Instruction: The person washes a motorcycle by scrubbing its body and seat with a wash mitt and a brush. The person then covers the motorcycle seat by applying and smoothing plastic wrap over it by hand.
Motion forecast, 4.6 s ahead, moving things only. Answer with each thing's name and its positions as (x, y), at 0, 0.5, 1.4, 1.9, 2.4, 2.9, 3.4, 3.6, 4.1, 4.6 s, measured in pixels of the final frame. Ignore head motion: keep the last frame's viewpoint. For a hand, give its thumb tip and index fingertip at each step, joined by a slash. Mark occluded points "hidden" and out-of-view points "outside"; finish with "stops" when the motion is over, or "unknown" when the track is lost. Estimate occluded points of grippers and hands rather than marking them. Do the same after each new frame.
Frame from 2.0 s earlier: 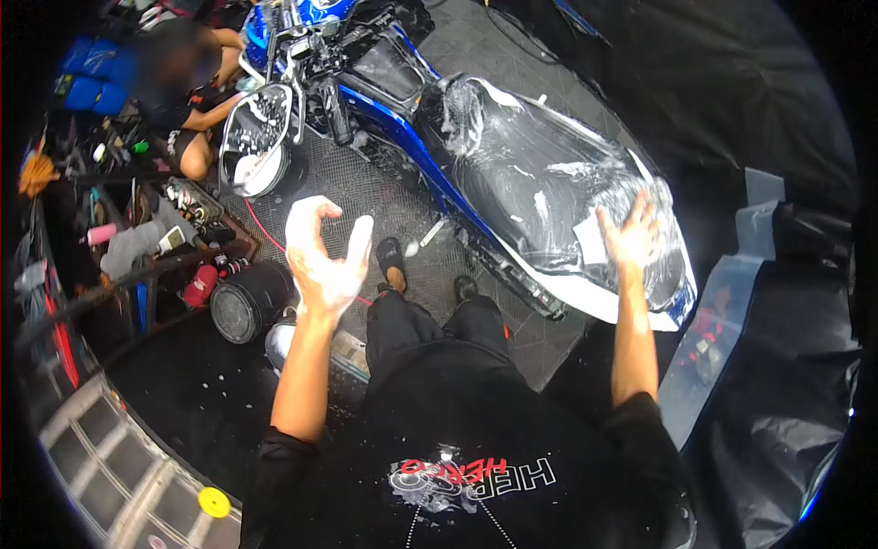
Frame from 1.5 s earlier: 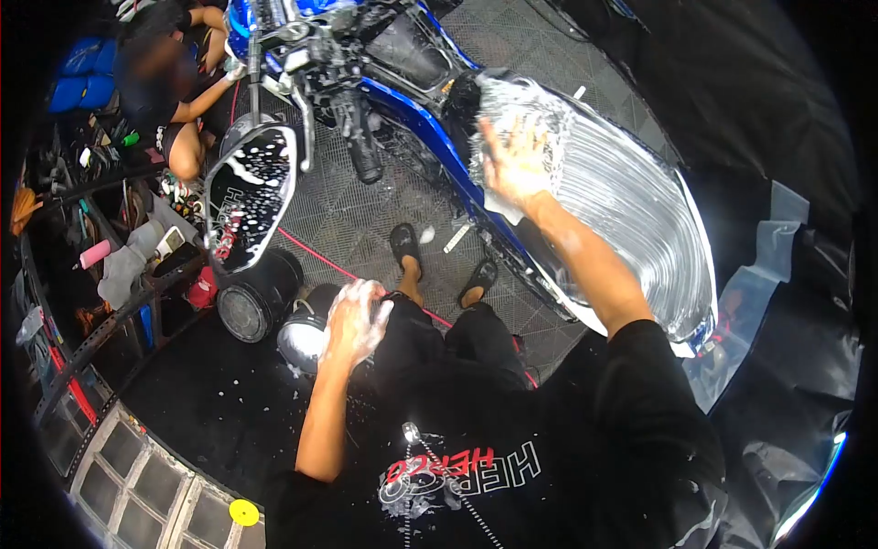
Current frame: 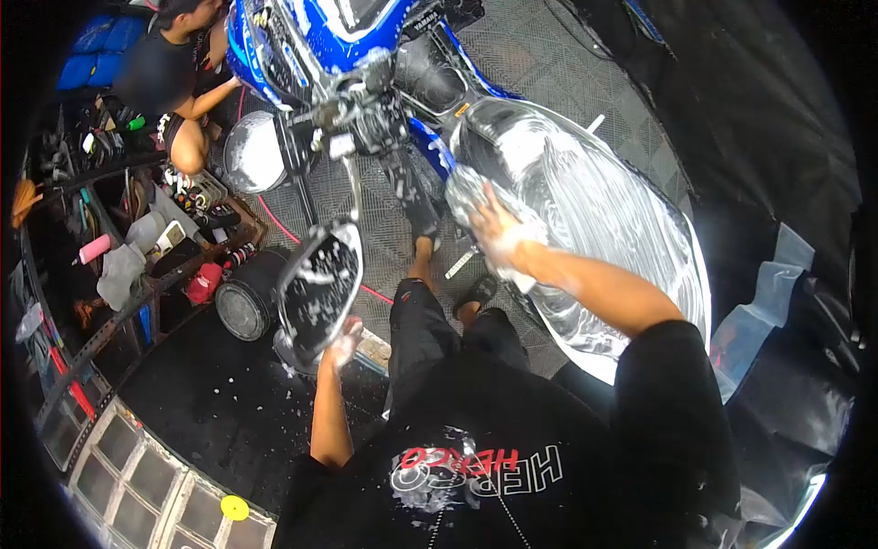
soapy grey wash mitt: (487, 220) (563, 295) (417, 109) (385, 78) (456, 57) outside outside outside outside (633, 197)
left hand: (358, 323)/(361, 319) (543, 321)/(534, 293) (446, 114)/(408, 99) (399, 81)/(369, 73) (402, 62)/(417, 35) (477, 64)/(488, 48) outside outside (477, 10)/outside (644, 182)/(645, 144)
right hand: (493, 251)/(474, 224) (543, 310)/(534, 287) (573, 213)/(598, 174) (575, 215)/(598, 176) stops

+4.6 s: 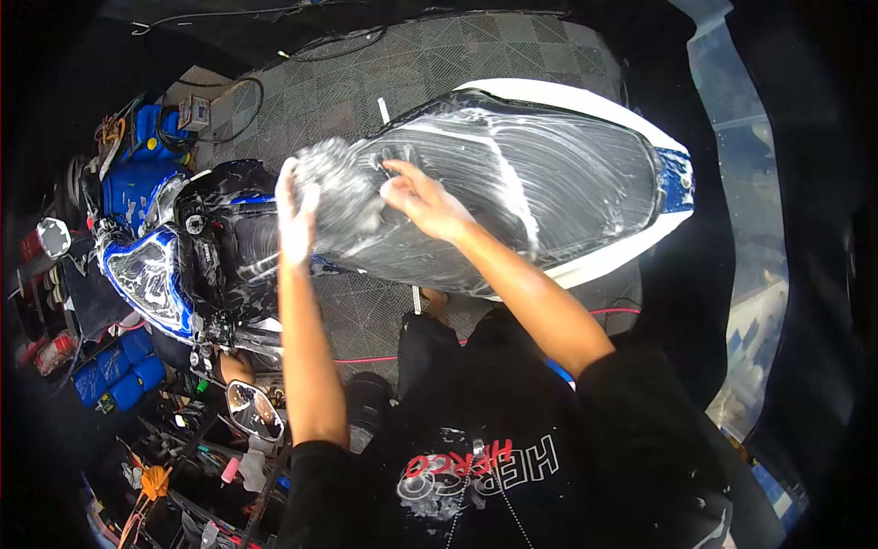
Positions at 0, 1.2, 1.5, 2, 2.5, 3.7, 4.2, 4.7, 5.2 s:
soapy grey wash mitt: (338, 192) (612, 190) (507, 197) (304, 206) (339, 242) (649, 173) (565, 276) (504, 286) (650, 282)
left hand: (317, 185)/(298, 163) (490, 264)/(497, 252) (407, 294)/(412, 291) (358, 311)/(359, 310) (379, 310)/(380, 308) (568, 194)/(538, 158) (563, 192)/(536, 159) (529, 218)/(515, 189) (594, 237)/(595, 202)
right hand: (380, 201)/(389, 164) (621, 200)/(628, 161) (488, 223)/(511, 141) (292, 192)/(303, 188) (360, 269)/(356, 256) (651, 167)/(637, 135) (562, 281)/(576, 268) (500, 287)/(526, 284) (671, 290)/(660, 279)

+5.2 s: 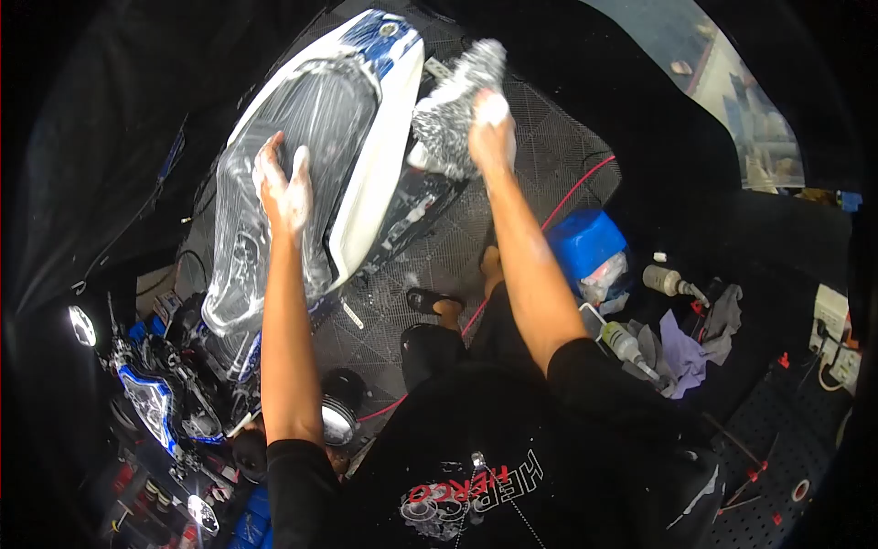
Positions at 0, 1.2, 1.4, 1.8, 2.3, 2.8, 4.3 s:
soapy grey wash mitt: (457, 113) (507, 37) (365, 29) (371, 46) outside (536, 179) hidden
left hand: (303, 153)/(278, 134) (307, 157)/(288, 131) (309, 156)/(288, 131) (310, 143)/(287, 125) (621, 211)/(626, 221) (631, 232)/(629, 233) outside
right hand: (478, 96)/(477, 99) (531, 23)/(524, 26) (383, 31)/(371, 22) (350, 36)/(342, 29) outside (554, 178)/(517, 190) (411, 275)/(370, 253)

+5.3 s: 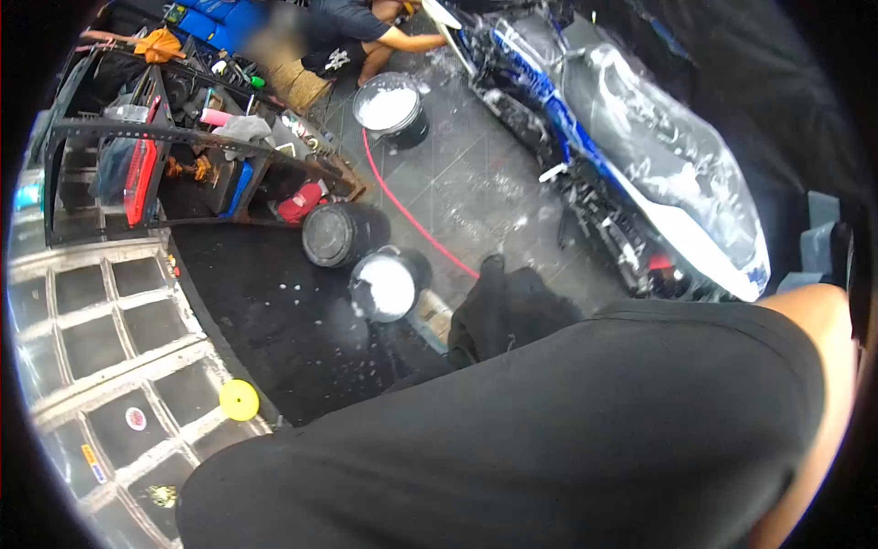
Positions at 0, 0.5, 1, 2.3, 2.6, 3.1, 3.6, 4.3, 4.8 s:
left hand: (693, 496)/(704, 477) (539, 256)/(529, 252) (567, 286)/(561, 281) (782, 299)/(782, 284) (758, 269)/(761, 236) (799, 262)/(789, 243) (782, 177)/(773, 177) (745, 171)/(741, 174) (683, 82)/(682, 86)
right hand: (638, 358)/(652, 354) (696, 379)/(691, 380) (711, 402)/(717, 398) (711, 412)/(712, 410) (753, 388)/(760, 387) (799, 295)/(797, 288) (811, 228)/(808, 227) (760, 78)/(754, 78) (709, 16)/(704, 19)

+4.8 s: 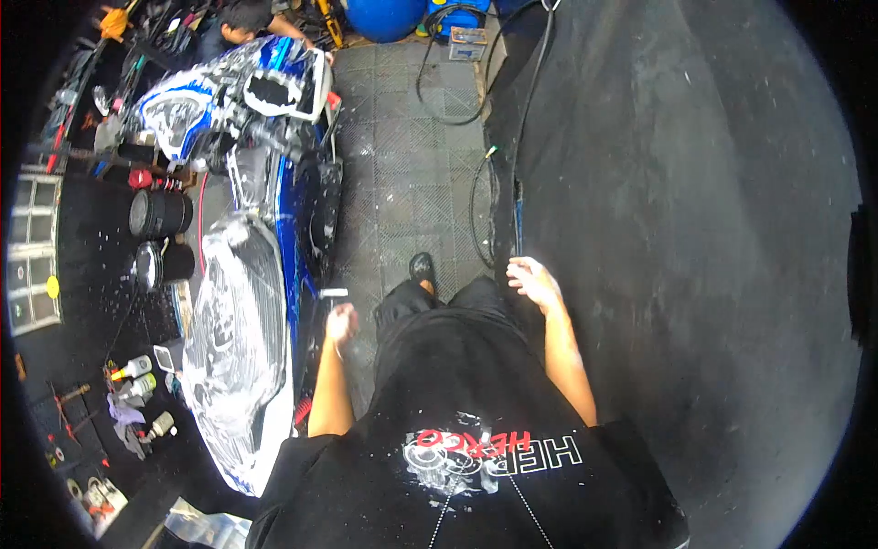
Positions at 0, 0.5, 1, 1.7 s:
black pressure washer hose with spray wand: (521, 144) (532, 77) (525, 67) (539, 122)
left hand: (355, 312)/(355, 313) (357, 252)/(358, 254) (365, 236)/(366, 243) (497, 234)/(487, 206)
right hand: (509, 267)/(510, 262) (513, 121)/(523, 123) (502, 105)/(512, 111) (524, 163)/(540, 156)

